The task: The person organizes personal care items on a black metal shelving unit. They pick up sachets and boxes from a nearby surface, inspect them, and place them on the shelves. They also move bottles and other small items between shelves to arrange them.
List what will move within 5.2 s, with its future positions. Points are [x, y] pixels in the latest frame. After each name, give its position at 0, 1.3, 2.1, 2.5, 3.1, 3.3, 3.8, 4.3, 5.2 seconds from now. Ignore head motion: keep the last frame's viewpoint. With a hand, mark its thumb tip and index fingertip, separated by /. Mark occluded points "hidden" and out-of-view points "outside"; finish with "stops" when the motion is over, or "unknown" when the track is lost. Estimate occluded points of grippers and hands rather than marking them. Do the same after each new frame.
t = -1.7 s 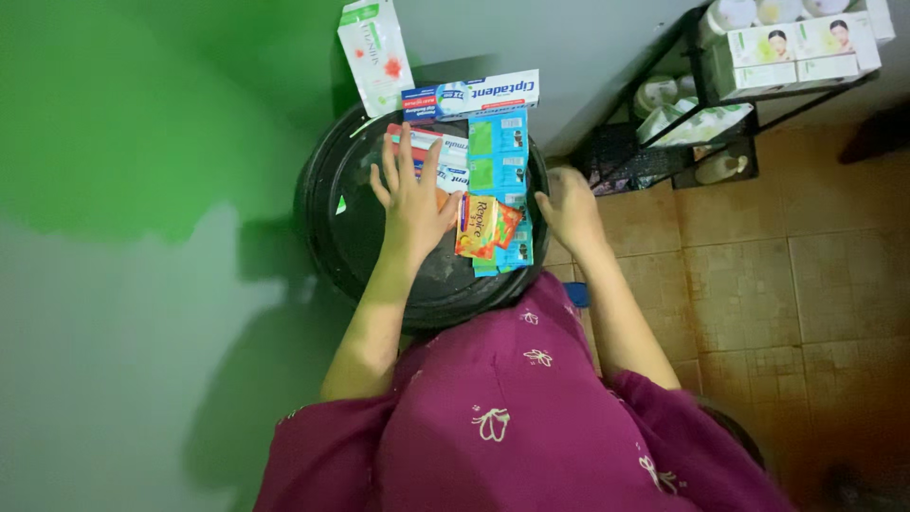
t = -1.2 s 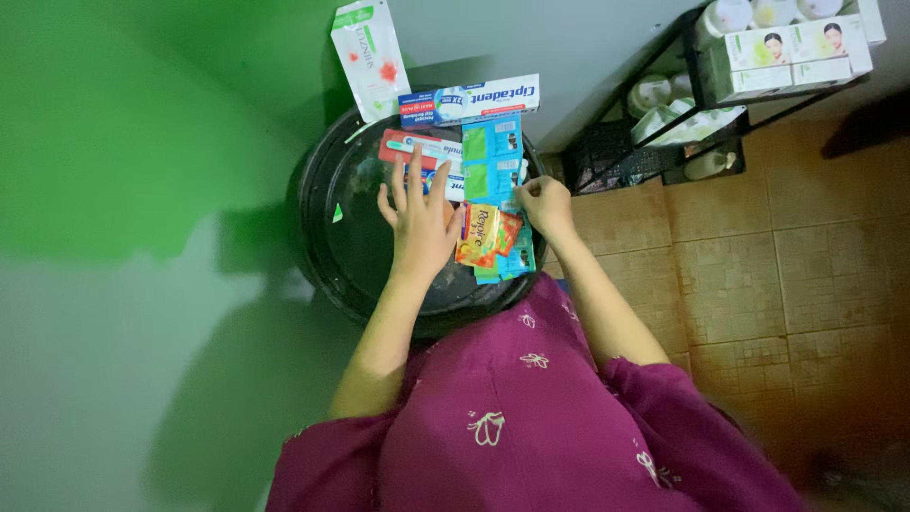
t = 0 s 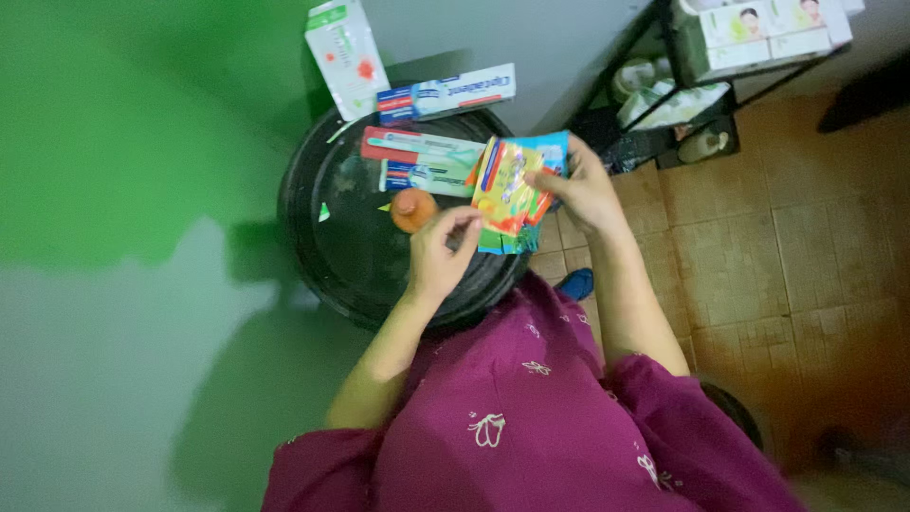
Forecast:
blue-green Rejoice sachet strip: [537, 164] [886, 111] [902, 106] [846, 152] [719, 173] [676, 176] [650, 214] [633, 223] [642, 233]
yellow Rejoice sachet: [505, 186] [783, 140] [778, 151] [783, 176] [693, 194] [671, 198] [639, 196] [629, 196] [643, 211]
green and orange sachet: [537, 208] [766, 179] hidden hidden hidden hidden [632, 209] [637, 214] [595, 197]
left hand: [476, 220]/[474, 211] [741, 173]/[725, 153] [708, 159]/[702, 158] [743, 184]/[730, 173] [678, 203]/[666, 196] [666, 204]/[660, 211] [625, 202]/[623, 202] [637, 215]/[631, 217] [597, 198]/[595, 192]
right hand: [528, 175]/[533, 147] [787, 143]/[795, 125] [799, 140]/[796, 126] [777, 163]/[769, 161] [685, 182]/[682, 187] [659, 190]/[655, 196] [632, 185]/[630, 187] [619, 200]/[621, 198] [634, 199]/[633, 196]

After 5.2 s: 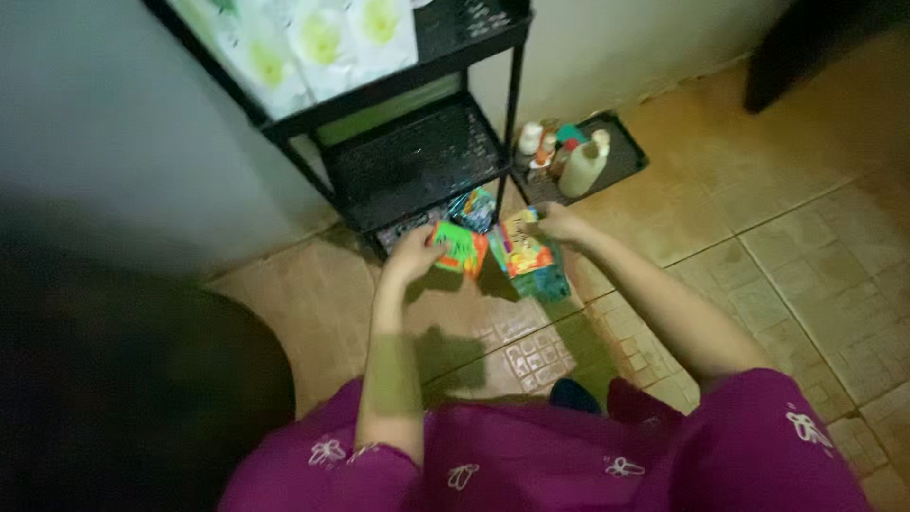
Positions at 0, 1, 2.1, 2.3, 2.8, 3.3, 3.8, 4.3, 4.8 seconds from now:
blue-green Rejoice sachet strip: [540, 280] [532, 210] [494, 192] [471, 165] [442, 176] [441, 120] [438, 142] [432, 140] [433, 148]
yellow Rejoice sachet: [523, 242] [487, 265] stops
left hand: [450, 247]/[449, 239] [496, 278]/[458, 221] [476, 150]/[487, 123] [450, 130]/[441, 98] [418, 125]/[435, 114] [443, 144]/[439, 117] [420, 113]/[425, 101] [412, 113]/[413, 100] [415, 113]/[413, 94]
right hand: [519, 231]/[521, 228] [548, 177]/[545, 177] [508, 83]/[491, 97] [486, 144]/[480, 117] [456, 122]/[443, 80] [481, 12]/outside [472, 35]/[462, 18] [489, 12]/outside [473, 55]/[477, 43]

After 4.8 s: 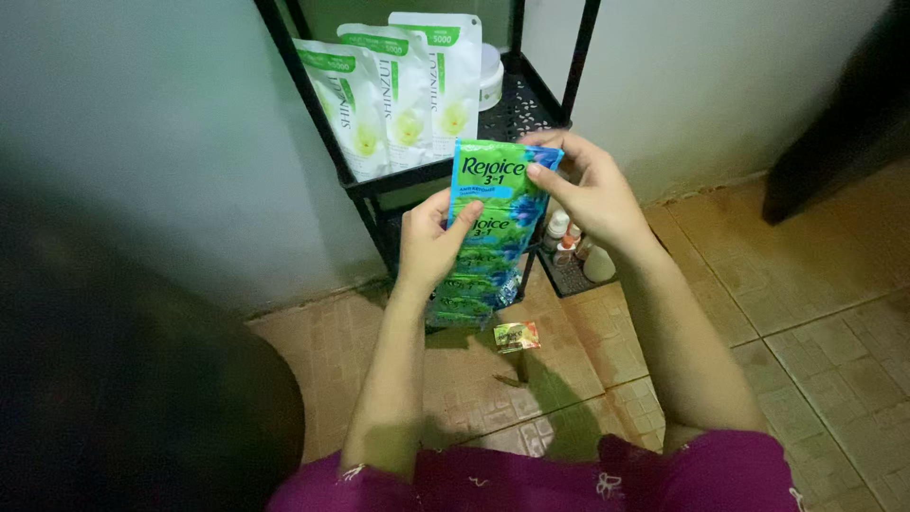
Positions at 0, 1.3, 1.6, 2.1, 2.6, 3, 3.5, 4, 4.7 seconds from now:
blue-green Rejoice sachet strip: [489, 230] [498, 224] [496, 229] [488, 222] [532, 199] [528, 197] [535, 184] [517, 202] [517, 184]
left hand: [479, 203]/[479, 190] [451, 191]/[476, 185] [473, 194]/[482, 179] [471, 198]/[463, 169] [513, 240]/[523, 232] [498, 217]/[499, 192] [502, 232]/[514, 220] [445, 183]/[493, 181] [488, 203]/[481, 176]
right hand: [529, 169]/[533, 162] [522, 179]/[524, 172] [515, 181]/[520, 172] [499, 188]/[500, 176] [573, 132]/[576, 118] [564, 140]/[561, 130] [587, 126]/[584, 116] [535, 158]/[543, 146] [527, 166]/[532, 151]

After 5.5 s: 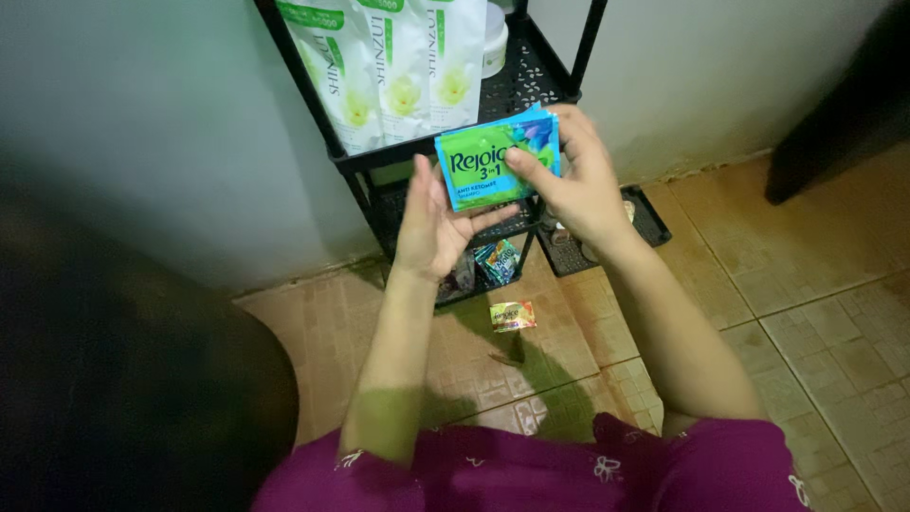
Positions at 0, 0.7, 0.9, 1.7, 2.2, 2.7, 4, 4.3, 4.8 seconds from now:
blue-green Rejoice sachet strip: [496, 161] [500, 164] [500, 164] [494, 180] [494, 177] [487, 174] [579, 62] [537, 43] [516, 84]
left hand: [422, 159]/[474, 146] [489, 180]/[478, 155] [487, 178]/[480, 157] [466, 166]/[466, 160] [506, 190]/[476, 166] [474, 171]/[464, 158] [417, 193]/[382, 171] [417, 204]/[388, 185] [412, 209]/[385, 190]
right hand: [512, 154]/[523, 131] [513, 145]/[527, 135] [526, 132]/[528, 133] [533, 138]/[525, 149] [504, 153]/[525, 149] [495, 164]/[516, 144] [578, 75]/[631, 33] [546, 57]/[591, 8] [523, 80]/[559, 53]

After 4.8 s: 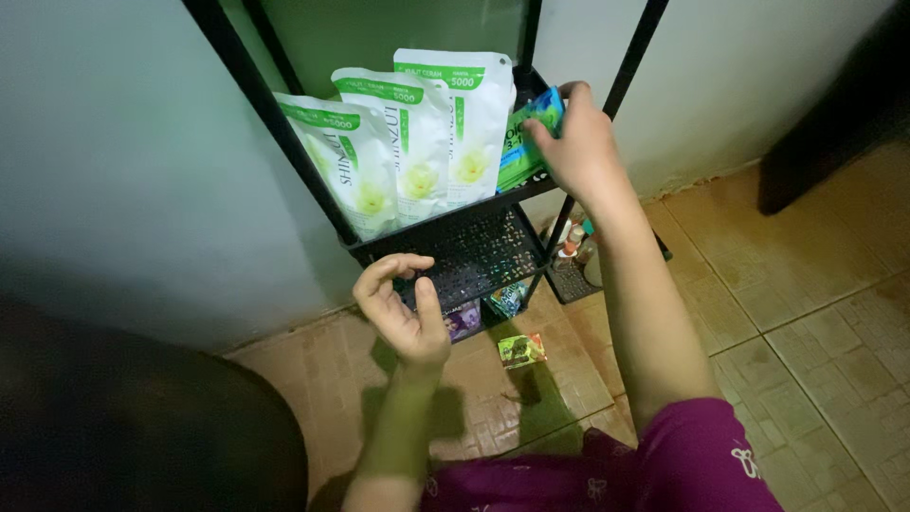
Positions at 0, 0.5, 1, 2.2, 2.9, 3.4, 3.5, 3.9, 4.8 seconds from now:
blue-green Rejoice sachet strip: [528, 139] [514, 153] [511, 173] [531, 203] stops
yellow Rejoice sachet: [522, 350] [522, 350] [522, 350] [522, 350] [522, 350] [522, 365] [523, 366] [522, 365] [538, 278]
left hand: [424, 278]/[394, 261] [426, 273]/[396, 256] [430, 274]/[397, 257] [457, 284]/[440, 261] [449, 293]/[433, 268] [450, 288]/[434, 266] [449, 289]/[433, 267] [446, 288]/[432, 265] [439, 261]/[430, 244]
right hand: [528, 125]/[565, 96] [544, 146]/[551, 113] [506, 154]/[499, 125] [579, 186]/[578, 197] [531, 347]/[539, 329] [504, 373]/[510, 362] [503, 375]/[509, 371] [519, 378]/[524, 373] [583, 265]/[573, 272]

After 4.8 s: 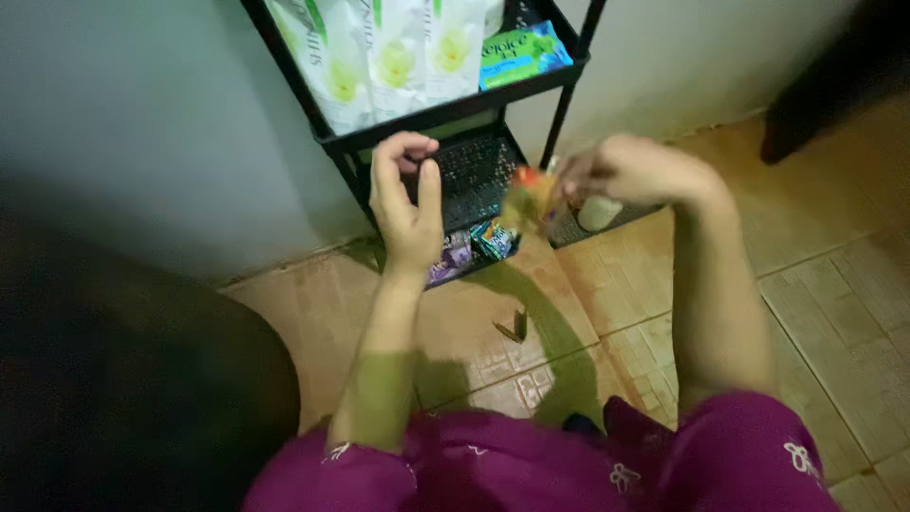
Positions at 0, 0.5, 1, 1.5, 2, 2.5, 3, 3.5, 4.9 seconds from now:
yellow Rejoice sachet: [529, 202] [529, 150] [522, 154] [514, 151] [546, 97] [542, 33] outside [511, 38] [500, 55]
left hand: [431, 161]/[422, 142] [486, 183]/[469, 145] [507, 192]/[495, 161] [468, 165]/[488, 167] [444, 169]/[470, 161] [423, 182]/[446, 175] [432, 180]/[453, 173] [431, 180]/[449, 171] [438, 178]/[456, 173]
right hand: [573, 186]/[564, 194] [584, 150]/[574, 136] [557, 136]/[557, 118] [552, 135]/[564, 106] [576, 95]/[567, 89] [552, 55]/[550, 46] [573, 28]/[581, 18] [529, 68]/[523, 56] [507, 92]/[508, 58]

